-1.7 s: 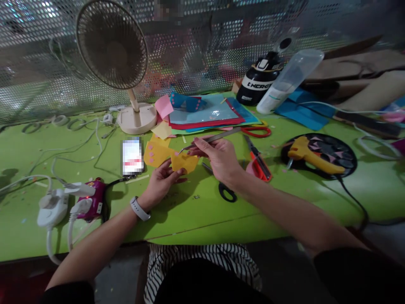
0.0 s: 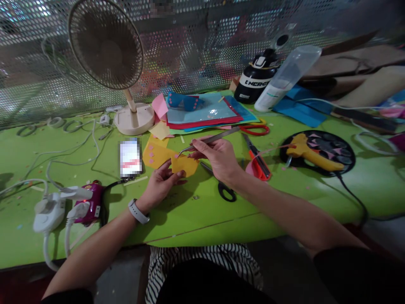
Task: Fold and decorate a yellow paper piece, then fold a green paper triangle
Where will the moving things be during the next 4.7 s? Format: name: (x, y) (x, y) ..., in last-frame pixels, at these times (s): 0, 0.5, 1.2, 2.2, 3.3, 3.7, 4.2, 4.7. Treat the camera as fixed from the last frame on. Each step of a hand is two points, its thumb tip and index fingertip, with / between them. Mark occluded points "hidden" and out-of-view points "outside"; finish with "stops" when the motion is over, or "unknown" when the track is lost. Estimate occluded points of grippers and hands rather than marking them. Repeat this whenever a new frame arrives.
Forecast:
metal tweezers: (209, 140) (210, 139) (215, 131) (216, 141) (215, 142) (216, 142) (217, 141) (234, 131)
right hand: (193, 142)/(191, 144) (193, 141)/(193, 144) (201, 138)/(197, 142) (198, 144)/(198, 145) (195, 147)/(196, 148) (196, 146)/(195, 147) (196, 146)/(196, 147) (218, 128)/(206, 138)

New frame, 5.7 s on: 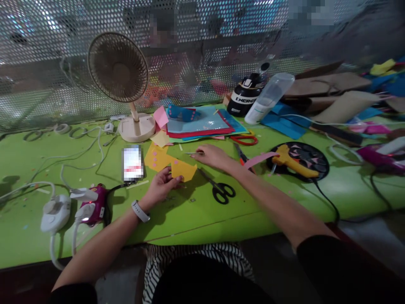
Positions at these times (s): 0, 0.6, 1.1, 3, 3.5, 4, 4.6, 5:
yellow paper cutout with pink dots: (170, 162) (168, 158) (168, 157) (161, 159) stops
yellow hot glue gun: (292, 161) (292, 161) (289, 156) (194, 171) (194, 171) (193, 171) (193, 172) (205, 174)
left hand: (184, 178)/(182, 170) (179, 172)/(177, 166) (178, 171)/(176, 166) (176, 173)/(178, 168) stops
right hand: (191, 155)/(197, 156) (266, 159)/(261, 157) (293, 167)/(296, 157) (192, 182)/(189, 176) (192, 181)/(188, 177) unknown

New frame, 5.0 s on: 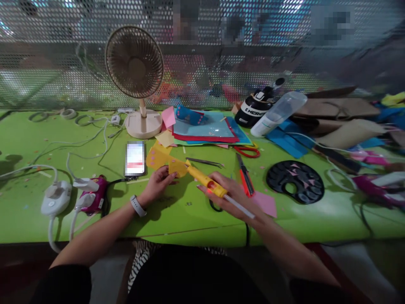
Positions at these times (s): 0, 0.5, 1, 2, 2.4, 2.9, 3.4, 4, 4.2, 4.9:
metal tweezers: (205, 162) (205, 162) (205, 162) (237, 161) (241, 162) (248, 157) (248, 157) (205, 163) (203, 162) (206, 164)
yellow hot glue gun: (207, 182) (292, 174) (293, 175) (293, 179) stops
right hand: (203, 189)/(209, 187) (278, 177)/(293, 179) (268, 163)/(265, 159) (235, 164)/(230, 163) (230, 164)/(228, 164) (233, 155)/(234, 157) (233, 154)/(234, 159) (195, 161)/(196, 163) (194, 161)/(195, 163) (194, 167)/(195, 165)

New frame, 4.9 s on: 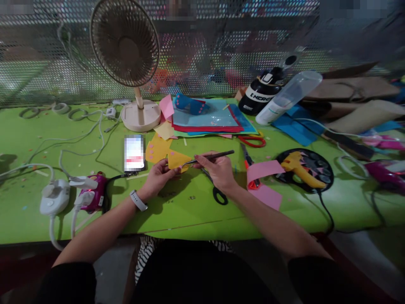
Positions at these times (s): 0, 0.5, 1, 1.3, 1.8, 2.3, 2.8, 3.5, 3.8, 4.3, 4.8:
right hand: (196, 161)/(197, 158) (199, 154)/(200, 154) (193, 150)/(194, 150) (191, 150)/(192, 150) (191, 152)/(193, 150) (192, 151)/(193, 150) (192, 152)/(193, 151) (197, 150)/(197, 149) (193, 151)/(193, 152) stops

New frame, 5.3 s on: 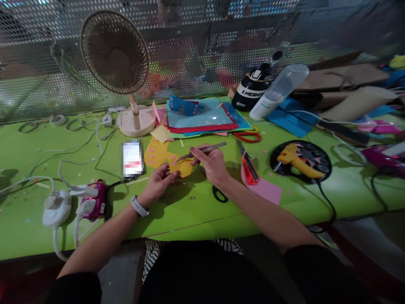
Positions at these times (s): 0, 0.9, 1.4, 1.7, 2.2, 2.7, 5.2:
metal tweezers: (202, 152) (195, 165) (195, 164) (196, 159) (195, 156) (194, 160) hidden
yellow hot glue gun: (298, 161) (298, 161) (298, 161) (298, 161) (298, 161) (298, 161) (196, 168)
left hand: (181, 174)/(180, 165) (176, 169)/(179, 167) (177, 171)/(180, 171) (180, 173)/(180, 173) (174, 167)/(174, 167) (172, 165)/(170, 163) (172, 167)/(175, 163)
right hand: (191, 151)/(192, 153) (180, 167)/(178, 168) (182, 166)/(180, 169) (185, 161)/(183, 165) (197, 159)/(187, 158) (205, 159)/(193, 161) (191, 179)/(184, 174)

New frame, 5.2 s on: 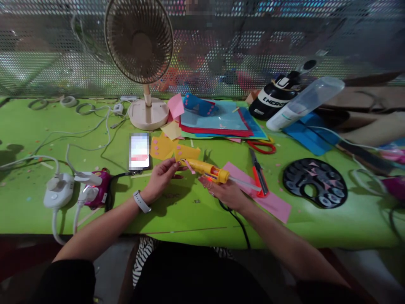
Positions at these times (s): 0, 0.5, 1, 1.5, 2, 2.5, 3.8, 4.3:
yellow paper cutout with pink dots: (174, 152) (174, 152) (175, 151) (175, 152) (175, 151) (174, 151) (171, 147) (168, 145)
yellow hot glue gun: (207, 171) (207, 170) (208, 170) (207, 169) (207, 171) (206, 172) (331, 177) (331, 177)
left hand: (182, 165)/(185, 161) (182, 166)/(185, 161) (182, 166)/(185, 162) (183, 166)/(185, 163) (183, 166)/(186, 162) (182, 165)/(185, 162) (180, 159)/(179, 156) (177, 158)/(177, 154)

